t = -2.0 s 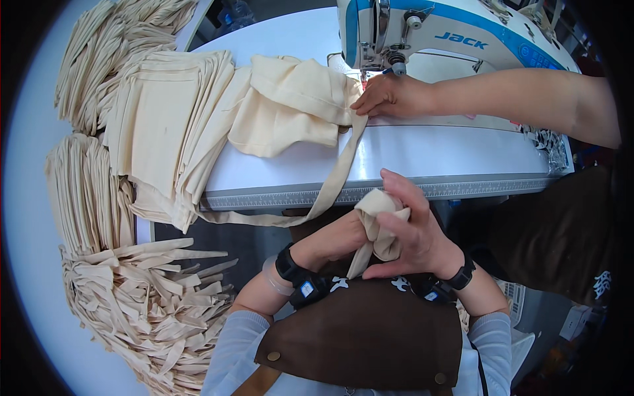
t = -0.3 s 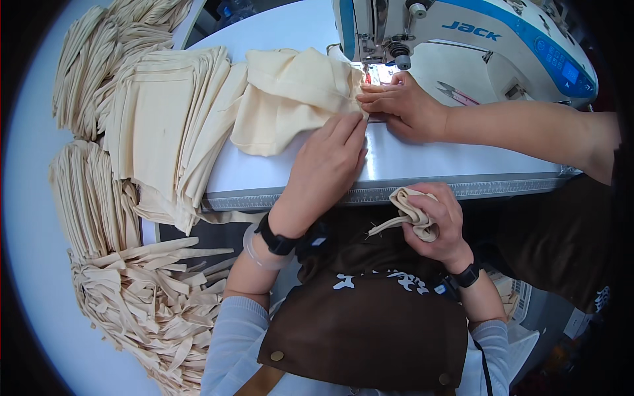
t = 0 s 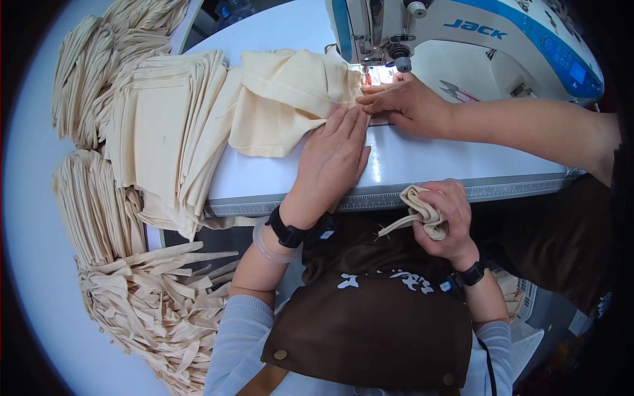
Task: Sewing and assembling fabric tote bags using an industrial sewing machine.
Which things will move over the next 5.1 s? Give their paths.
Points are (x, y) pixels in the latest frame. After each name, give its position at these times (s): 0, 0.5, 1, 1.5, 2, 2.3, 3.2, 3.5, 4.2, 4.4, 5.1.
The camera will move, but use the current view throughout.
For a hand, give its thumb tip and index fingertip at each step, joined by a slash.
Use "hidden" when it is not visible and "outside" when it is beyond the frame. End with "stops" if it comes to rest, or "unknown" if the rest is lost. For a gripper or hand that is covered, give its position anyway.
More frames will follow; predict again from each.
bundled cream fabric strap: (423, 211) (436, 202) (437, 199) (435, 198) (437, 200) (437, 200) (437, 200) (438, 197) (485, 121) (478, 78) (444, 59)
left hand: (356, 143)/(358, 107) (357, 138)/(358, 106) (355, 135)/(359, 107) (352, 136)/(354, 109) (355, 136)/(357, 108) (355, 136)/(357, 108) (357, 134)/(358, 109) (364, 144)/(363, 112) (379, 168)/(381, 132) (375, 169)/(380, 135) (373, 175)/(385, 147)
right hand: (411, 214)/(418, 188) (420, 208)/(433, 175) (417, 210)/(431, 170) (408, 210)/(408, 178) (419, 211)/(434, 173) (419, 210)/(435, 173) (419, 209)/(434, 175) (424, 203)/(437, 169) (466, 120)/(483, 90) (458, 75)/(473, 53) (453, 48)/(454, 39)

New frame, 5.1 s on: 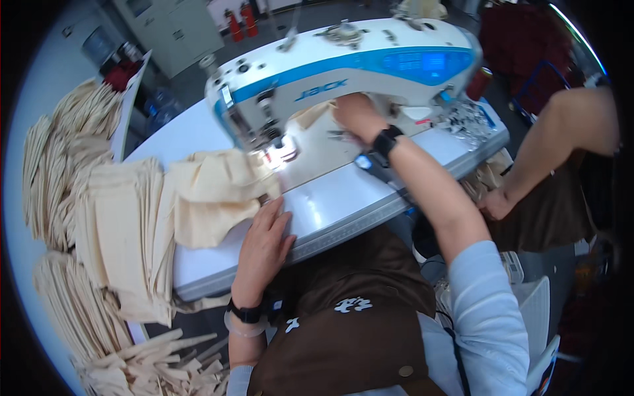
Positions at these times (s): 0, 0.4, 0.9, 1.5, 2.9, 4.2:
bundled cream fabric strap: (322, 113) (341, 105) stops
small black and grey label: hidden hidden hidden (408, 156) (366, 229) (360, 254)
left hand: (283, 235)/(283, 211) (279, 237)/(278, 213) (280, 232)/(281, 208) (321, 214)/(327, 199) (351, 233)/(348, 226) (348, 259)/(347, 252)
right hand: (326, 99)/(327, 90) (323, 146)/(323, 131) (425, 143)/(428, 132) (411, 163)/(412, 155) (369, 226)/(369, 220) (357, 256)/(355, 248)

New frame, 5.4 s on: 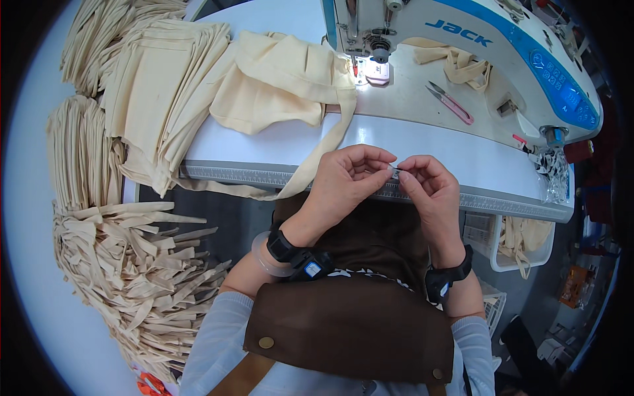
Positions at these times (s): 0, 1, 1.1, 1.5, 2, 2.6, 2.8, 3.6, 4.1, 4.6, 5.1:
cream fabric tote bag: (277, 81) (269, 77) (269, 77) (272, 76) (274, 77) (272, 87) (269, 93) (259, 97) (261, 98) (263, 98) (266, 93)
small black and grey label: (394, 170) (381, 111) (376, 107) (361, 97) (354, 98) (349, 92) (330, 94) (326, 98) (320, 100) (327, 90) (340, 88)
left hand: (380, 166)/(384, 155) (333, 113)/(329, 81) (325, 109)/(324, 83) (321, 101)/(331, 85) (329, 108)/(337, 87) (322, 141)/(334, 111) (315, 151)/(329, 121) (297, 149)/(304, 134) (314, 151)/(318, 116) (311, 150)/(309, 114) (312, 150)/(312, 122)
right hand: (394, 169)/(395, 160) (379, 104)/(382, 98) (373, 101)/(377, 97) (362, 91)/(368, 86) (358, 91)/(362, 86) (350, 87)/(350, 80) (331, 93)/(332, 87) (323, 93)/(327, 92) (317, 95)/(317, 88) (321, 89)/(323, 87) (333, 86)/(335, 86)

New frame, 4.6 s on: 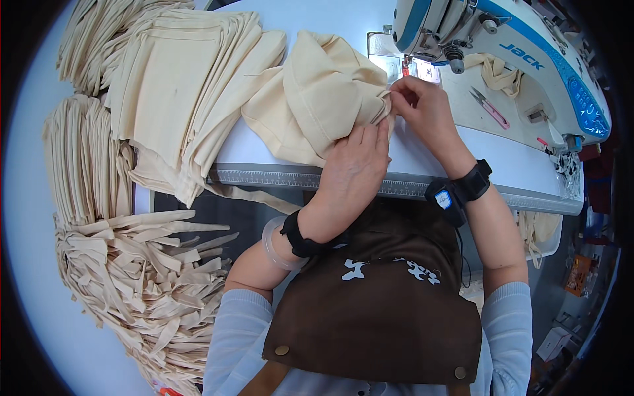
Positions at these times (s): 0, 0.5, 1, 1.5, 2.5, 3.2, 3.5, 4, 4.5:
cream fabric tote bag: (319, 96) (322, 91) (318, 80) (327, 79) stops
small black and grey label: (389, 92) (395, 90) (409, 101) (413, 119) (419, 120) (420, 125) (418, 125) (419, 126) (419, 103)
left hand: (376, 154)/(375, 117) (378, 153)/(378, 125) (379, 137)/(378, 101) (403, 125)/(394, 95) (409, 120)/(407, 115) (411, 124)/(410, 118) (412, 125)/(410, 121) (409, 122)/(410, 123) (394, 127)/(393, 99)
right hand: (383, 91)/(384, 88) (390, 88)/(390, 88) (414, 96)/(407, 91) (419, 113)/(412, 107) (420, 124)/(420, 116) (419, 119)/(414, 113) (416, 119)/(413, 115) (417, 120)/(413, 118) (415, 94)/(416, 95)

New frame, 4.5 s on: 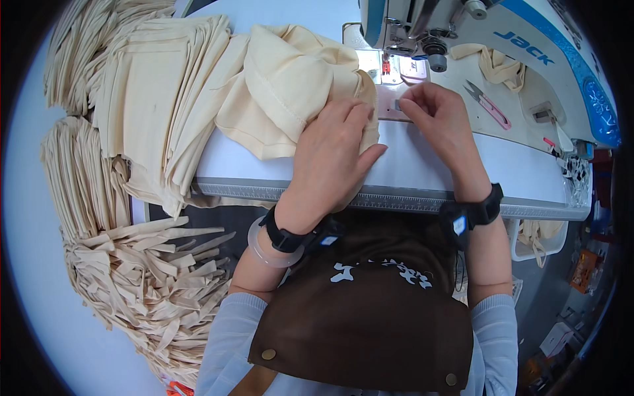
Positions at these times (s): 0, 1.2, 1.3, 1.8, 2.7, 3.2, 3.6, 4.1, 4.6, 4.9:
cream fabric tote bag: (291, 88) (295, 83) (294, 83) (293, 81) (293, 85) (293, 84) (294, 83) (295, 82) (299, 75) (305, 71)
small black and grey label: (398, 105) (382, 95) (383, 96) (383, 94) hidden hidden hidden (386, 103) (388, 98) (390, 98)
left hand: (365, 138)/(363, 106) (363, 121)/(367, 100) (364, 120)/(371, 97) (366, 127)/(373, 92) (368, 140)/(372, 102) (366, 143)/(371, 105) (365, 140)/(371, 107) (368, 141)/(374, 108) (368, 139)/(376, 91) (373, 144)/(378, 91)
right hand: (394, 95)/(396, 95) (379, 88)/(386, 85) (379, 87)/(386, 83) (389, 97)/(383, 87) (366, 73)/(369, 66) (376, 70)/(382, 65) (379, 77)/(377, 69) (396, 114)/(388, 100) (400, 108)/(389, 97) (401, 111)/(392, 96)

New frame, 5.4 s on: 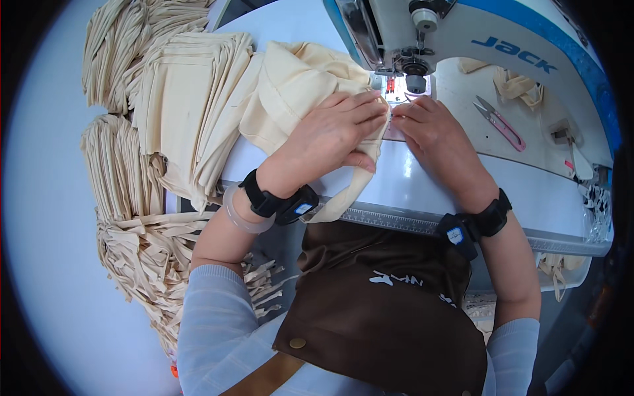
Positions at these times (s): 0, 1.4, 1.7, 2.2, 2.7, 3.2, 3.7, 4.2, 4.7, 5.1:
cream fabric tote bag: (304, 96) (297, 94) (294, 94) (296, 95) (295, 93) (294, 90) (295, 91) (294, 81) (295, 74) (297, 70)
left hand: (361, 161)/(377, 110) (359, 163)/(368, 114) (359, 162)/(368, 112) (359, 162)/(365, 114) (361, 163)/(368, 115) (354, 158)/(366, 114) (356, 162)/(368, 102) (353, 145)/(368, 87) (354, 135)/(367, 90) (353, 129)/(361, 92)
right hand: (400, 129)/(391, 116) (399, 135)/(383, 118) (398, 132)/(381, 113) (398, 135)/(375, 112) (398, 139)/(376, 114) (397, 139)/(372, 112) (396, 140)/(375, 111) (374, 144)/(375, 98) (374, 138)/(373, 87) (375, 134)/(377, 83)

